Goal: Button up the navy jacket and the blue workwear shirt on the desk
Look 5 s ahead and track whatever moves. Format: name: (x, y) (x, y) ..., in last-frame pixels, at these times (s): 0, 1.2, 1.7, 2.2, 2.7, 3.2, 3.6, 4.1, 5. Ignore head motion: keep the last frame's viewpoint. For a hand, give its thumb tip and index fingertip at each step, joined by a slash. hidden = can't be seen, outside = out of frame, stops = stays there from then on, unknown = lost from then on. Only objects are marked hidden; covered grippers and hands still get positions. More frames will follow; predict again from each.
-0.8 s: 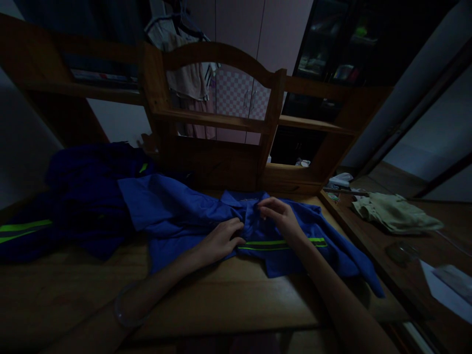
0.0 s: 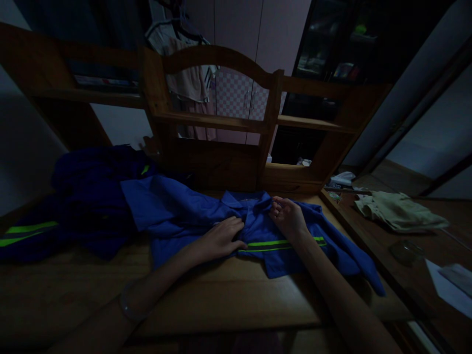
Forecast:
left hand: (247, 246)/(242, 238) (246, 236)/(247, 237) (247, 240)/(247, 241) (247, 225)/(243, 232) (247, 226)/(253, 218) (245, 234)/(252, 214) (228, 197)/(232, 199) (234, 211)/(232, 207) (245, 222)/(245, 219)
right hand: (279, 201)/(276, 198) (274, 201)/(270, 204) (273, 201)/(269, 205) (271, 205)/(268, 205) (263, 225)/(247, 217) (279, 205)/(270, 199) (319, 191)/(315, 183) (270, 207)/(267, 189) (251, 224)/(251, 220)

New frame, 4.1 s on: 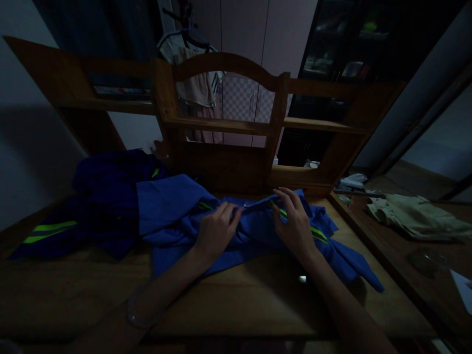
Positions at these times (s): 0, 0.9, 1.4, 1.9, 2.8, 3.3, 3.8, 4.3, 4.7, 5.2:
left hand: (241, 213)/(239, 210) (252, 225)/(252, 222) (251, 234)/(251, 232) (249, 228)/(252, 226) (251, 224)/(250, 218) (251, 222)/(250, 217) (249, 223)/(250, 220) (249, 223)/(251, 221) stops
right hand: (277, 210)/(274, 192) (258, 226)/(257, 223) (256, 235)/(256, 231) (261, 230)/(257, 228) (259, 221)/(256, 224) (257, 220)/(254, 221) (258, 222)/(255, 222) (258, 225)/(256, 226) stops

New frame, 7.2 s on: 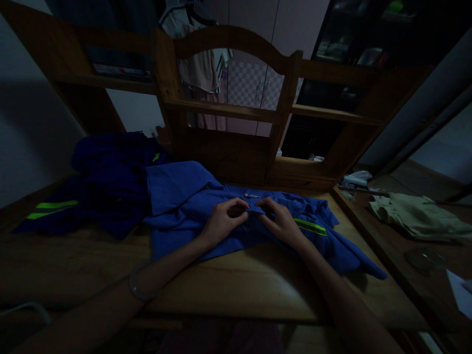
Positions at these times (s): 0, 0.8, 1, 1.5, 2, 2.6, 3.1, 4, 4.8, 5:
right hand: (260, 213)/(257, 210) (258, 212)/(255, 214) (257, 215)/(255, 215) (258, 221)/(254, 216) (254, 222)/(251, 213) (254, 218)/(252, 219) (255, 219)/(254, 222) (255, 218)/(253, 221) (261, 216)/(257, 203) (283, 198)/(281, 191)

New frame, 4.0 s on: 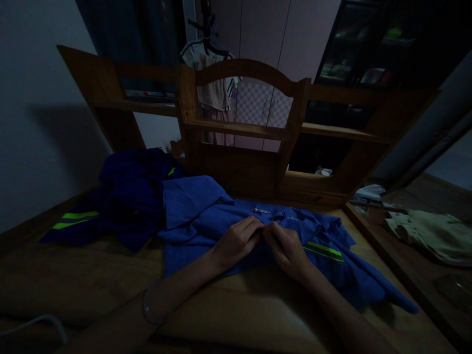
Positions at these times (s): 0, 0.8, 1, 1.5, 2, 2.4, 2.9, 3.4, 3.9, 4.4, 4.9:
blue workwear shirt: (263, 236) (264, 237) (268, 235) (271, 232) (267, 234) (268, 234) (277, 239) (274, 241) (275, 242) (273, 241) (269, 239)
left hand: (261, 235)/(268, 232) (262, 231)/(265, 219) (264, 232)/(266, 224) (259, 228)/(259, 202) (254, 224)/(256, 221) (260, 230)/(263, 226) (270, 234)/(274, 224) (273, 237)/(273, 234) (274, 240)/(269, 234) (271, 238)/(267, 233) (264, 230)/(265, 226)
right hand: (268, 237)/(265, 239) (273, 234)/(269, 220) (295, 215)/(293, 208) (304, 213)/(309, 192) (280, 224)/(277, 221) (277, 228)/(277, 223) (289, 236)/(289, 231) (278, 234)/(277, 230) (280, 237)/(280, 233) (278, 236)/(276, 234) (275, 235)/(274, 235)

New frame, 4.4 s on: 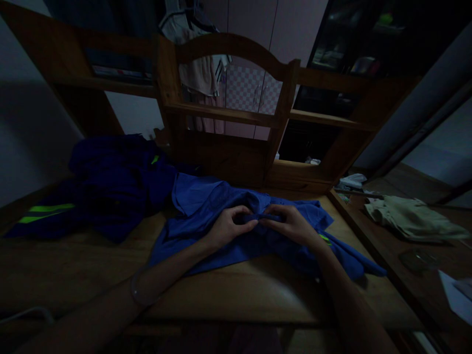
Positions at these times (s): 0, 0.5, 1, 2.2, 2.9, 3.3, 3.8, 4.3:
left hand: (258, 222)/(254, 219) (251, 215)/(252, 212) (252, 216)/(253, 213) (254, 223)/(255, 216) (251, 220)/(252, 217) (252, 221)/(253, 217) (252, 221)/(254, 218) (254, 224)/(257, 203)
right hand: (264, 220)/(263, 219) (261, 219)/(261, 219) (261, 221)/(261, 220) (259, 223)/(258, 222) (260, 223)/(259, 222) (259, 223)/(259, 222) (259, 223)/(255, 218) (298, 201)/(293, 195)

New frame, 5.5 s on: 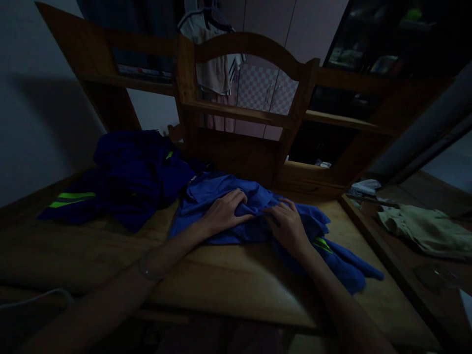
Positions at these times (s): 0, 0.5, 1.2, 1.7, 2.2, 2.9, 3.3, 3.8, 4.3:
left hand: (252, 214)/(248, 206) (262, 221)/(259, 211) (258, 216)/(261, 212) (262, 219)/(262, 214) (261, 219)/(261, 216) (258, 217)/(259, 214) (254, 214)/(257, 210) (259, 214)/(258, 210) (258, 213)/(257, 211)
right hand: (267, 215)/(261, 213) (267, 212)/(266, 210) (267, 214)/(267, 210) (267, 214)/(265, 213) (266, 215)/(264, 213) (268, 217)/(266, 213) (264, 220)/(265, 222) (265, 218)/(265, 218) (264, 219)/(263, 217)

